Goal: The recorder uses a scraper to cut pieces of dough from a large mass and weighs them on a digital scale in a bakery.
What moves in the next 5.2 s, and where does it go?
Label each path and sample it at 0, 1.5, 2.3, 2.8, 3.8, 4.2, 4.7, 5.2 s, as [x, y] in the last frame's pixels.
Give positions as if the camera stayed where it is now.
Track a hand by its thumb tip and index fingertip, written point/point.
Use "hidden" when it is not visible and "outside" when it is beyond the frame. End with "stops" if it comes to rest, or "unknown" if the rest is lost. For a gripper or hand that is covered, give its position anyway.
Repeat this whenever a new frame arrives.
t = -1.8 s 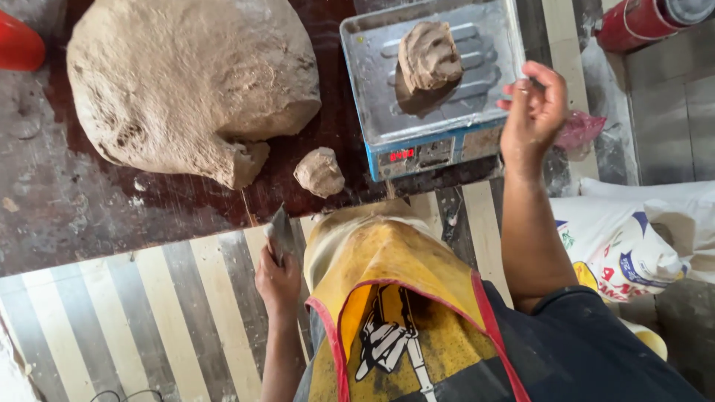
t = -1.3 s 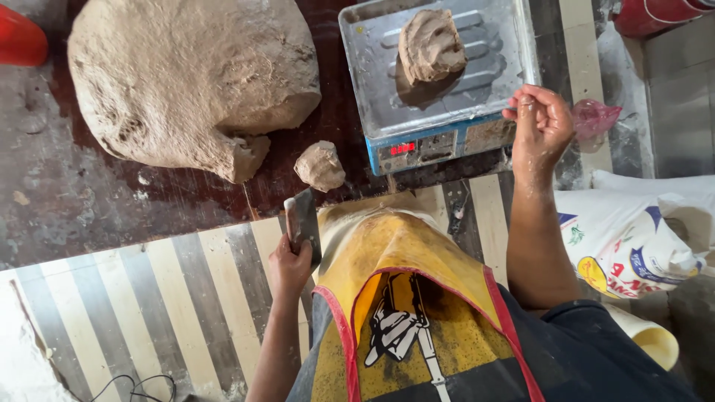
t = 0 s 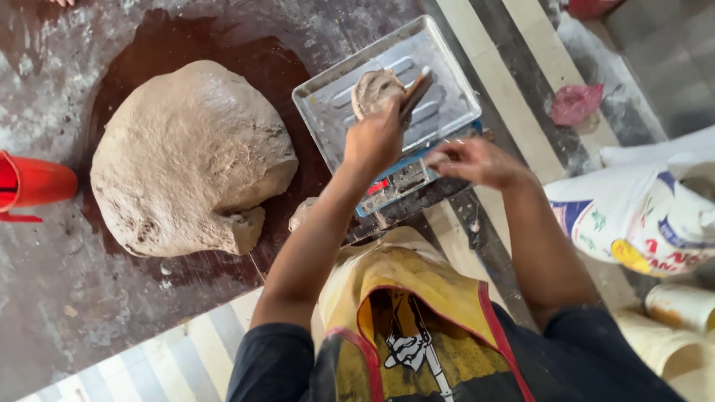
metal dough scraper: [414, 94] [379, 136] [260, 276] [249, 272] [219, 269] [238, 246] [252, 253] [235, 274]
fist-sized dough piece: [303, 214] [303, 214] [303, 214] [303, 214] [303, 214] [321, 225] [356, 201] [396, 150]
small dough scrap: hidden [402, 90] [377, 181] [275, 209] [275, 209] [275, 209] [275, 209] [288, 226]
left hand: [396, 123]/[393, 102] [381, 146]/[361, 131] [269, 286]/[249, 284] [262, 286]/[242, 284] [226, 281]/[213, 279] [243, 263]/[224, 253] [257, 272]/[239, 264] [241, 291]/[215, 284]
right hand: [441, 171]/[428, 161] [400, 81]/[398, 76] [385, 170]/[357, 158] [353, 118]/[365, 72] unknown

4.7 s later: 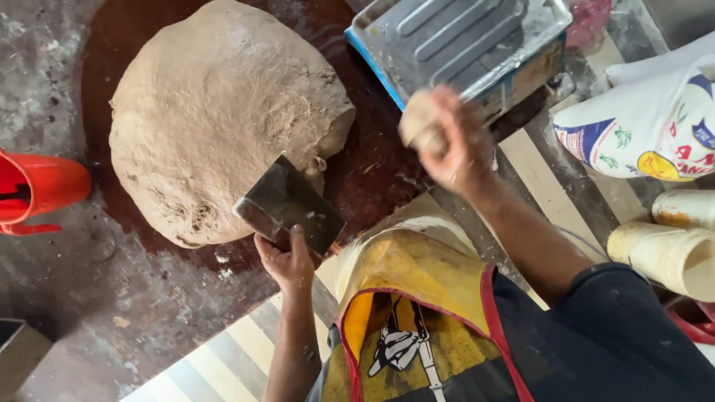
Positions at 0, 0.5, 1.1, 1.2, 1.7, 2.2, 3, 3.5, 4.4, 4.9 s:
metal dough scraper: [289, 209] [275, 233] [298, 215] [298, 212] [304, 210] [294, 211] [299, 217] [302, 219] [266, 267] [238, 209]
fist-sized dough piece: [425, 121] [481, 43] [481, 43] [481, 43] [481, 43] [481, 43] [481, 43] [431, 67] hidden hidden
small dough scrap: [316, 166] [324, 176] [396, 196] [415, 183] hidden hidden hidden hidden hidden hidden
left hand: [298, 227]/[277, 221] [284, 249]/[255, 245] [303, 235]/[284, 228] [304, 229]/[286, 221] [310, 225]/[291, 217] [301, 230]/[279, 222] [307, 236]/[283, 229] [311, 234]/[290, 230] [277, 276]/[259, 278] [253, 227]/[234, 224]
right hand: [422, 136]/[429, 100] [341, 180]/[328, 169] [398, 201]/[386, 188] [432, 182]/[411, 159] [520, 49]/[531, 23] [339, 140]/[330, 119] [335, 161]/[336, 157] [410, 101]/[410, 62] unknown

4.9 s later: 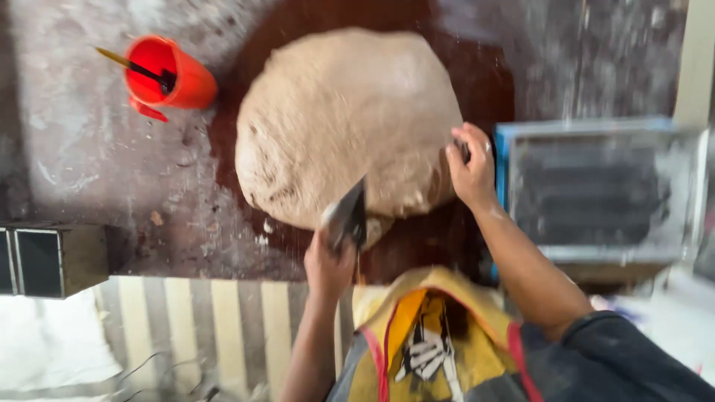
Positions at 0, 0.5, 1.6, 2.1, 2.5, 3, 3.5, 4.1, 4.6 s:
metal dough scraper: [346, 216] [502, 167] [425, 195] [399, 224] [362, 241] [434, 225] [417, 206] [384, 245] [387, 248]
fist-sized dough piece: hidden hidden [513, 296] [677, 284] stops
left hand: [348, 239]/[335, 226] [473, 182]/[480, 168] [413, 217]/[413, 199] [392, 248]/[383, 233] [360, 259]/[341, 242] [427, 242]/[413, 216] [414, 222]/[396, 199] [383, 252]/[371, 233] [385, 259]/[375, 244]
right hand: [446, 146]/[457, 125] [452, 198]/[466, 191] [472, 266]/[490, 234] [463, 238]/[472, 219] [405, 217]/[411, 196] [456, 215]/[455, 210] [584, 208]/[593, 202] [491, 244]/[494, 232] [433, 216]/[439, 204]

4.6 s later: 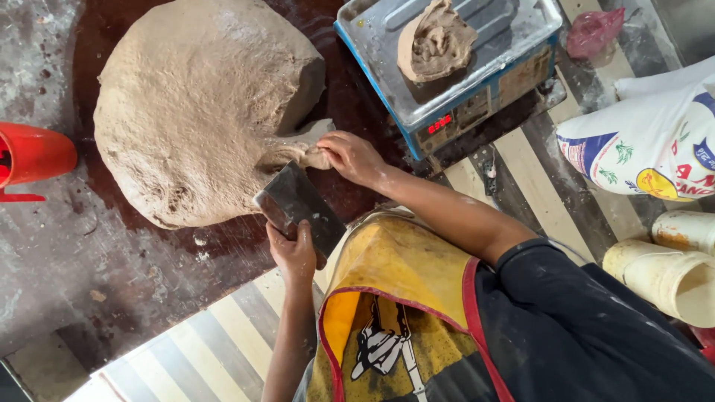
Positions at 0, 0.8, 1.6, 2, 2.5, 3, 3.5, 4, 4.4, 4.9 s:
metal dough scraper: [299, 212] [302, 208] [269, 236] [249, 200] [296, 147] [294, 147] [323, 179] [275, 181] [307, 156] [352, 28]
fist-sized dough piece: [436, 41] [404, 48] hidden hidden hidden hidden hidden hidden hidden hidden
fist-sized dough piece: hidden hidden hidden hidden [295, 155] [373, 71] [408, 19] stops
left hand: [303, 222]/[287, 215] [308, 226]/[293, 222] [276, 244]/[264, 243] [260, 214]/[243, 211] [299, 167]/[289, 158] [302, 174]/[286, 156] [320, 200]/[309, 181] [287, 194]/[265, 191] [318, 177]/[278, 157] [358, 43]/[334, 37]
right hand: [324, 158]/[320, 145] [423, 39]/[436, 12] unknown

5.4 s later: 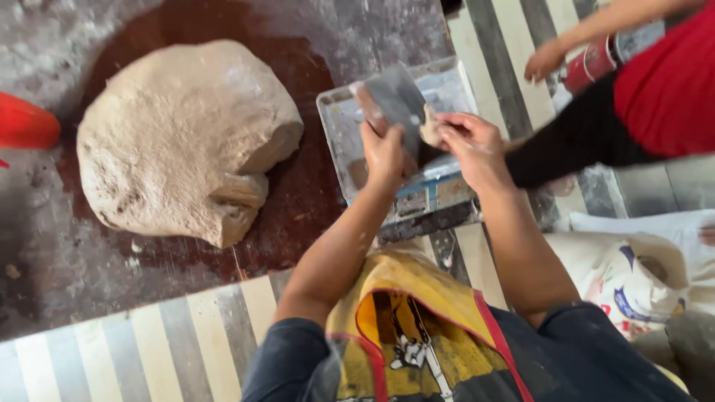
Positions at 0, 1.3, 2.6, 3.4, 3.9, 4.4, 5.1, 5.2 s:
metal dough scraper: [391, 112] [252, 230] [154, 192] [255, 23] [302, 56] [292, 134] [284, 177] [275, 180]
fist-sized dough piece: hidden hidden hidden hidden [271, 80] [289, 125] [341, 82] [334, 69]
small dough scrap: [431, 128] [290, 147] [290, 147] [290, 147] hidden hidden hidden hidden
left hand: [396, 129]/[377, 116] [263, 245]/[229, 241] [157, 214]/[136, 198] [234, 61]/[232, 37] [291, 85]/[290, 67] [281, 161]/[274, 128] [281, 194]/[268, 165] [272, 202]/[257, 173]
right hand: [446, 125]/[442, 116] [358, 128]/[349, 116] outside [271, 86]/[282, 68] [294, 144]/[307, 128] [295, 159]/[305, 132] [367, 135]/[397, 108] [360, 128]/[381, 97]

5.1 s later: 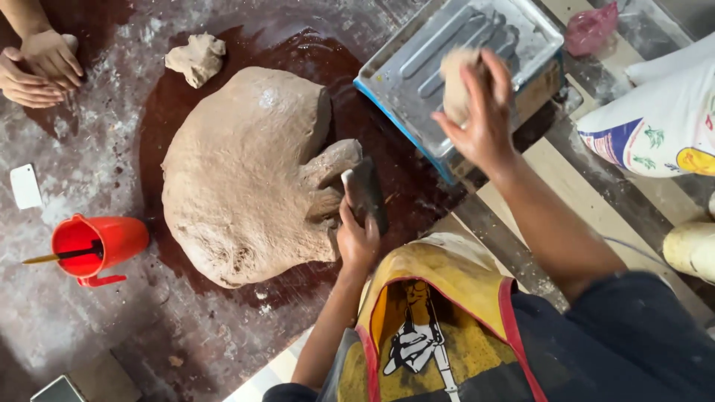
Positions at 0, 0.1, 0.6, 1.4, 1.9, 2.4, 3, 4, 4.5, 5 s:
metal dough scraper: [364, 197] [359, 203] [313, 245] [372, 178] [357, 205] [353, 233] [282, 196] [443, 90] [321, 168] [325, 295]
fist-sized dough piece: [460, 85] [438, 70] [428, 102] stops
small dough scrap: hidden hidden hidden hidden hidden hidden hidden [480, 63] [537, 36] hidden
left hand: [369, 214]/[346, 193] [365, 225]/[341, 205] [320, 260]/[293, 249] [366, 204]/[362, 181] [359, 235]/[350, 213] [358, 260]/[346, 241] [339, 215]/[299, 212] [441, 100]/[422, 83] [352, 188]/[320, 187] [351, 296]/[326, 302]
right hand: [431, 119]/[454, 77] [419, 115]/[430, 76] [361, 170]/[354, 152] [405, 188]/[407, 182] [412, 74]/[412, 41] [517, 38]/[514, 19] [443, 81]/[426, 46] [482, 60]/[476, 49] [611, 10]/outside [350, 127]/[338, 127]

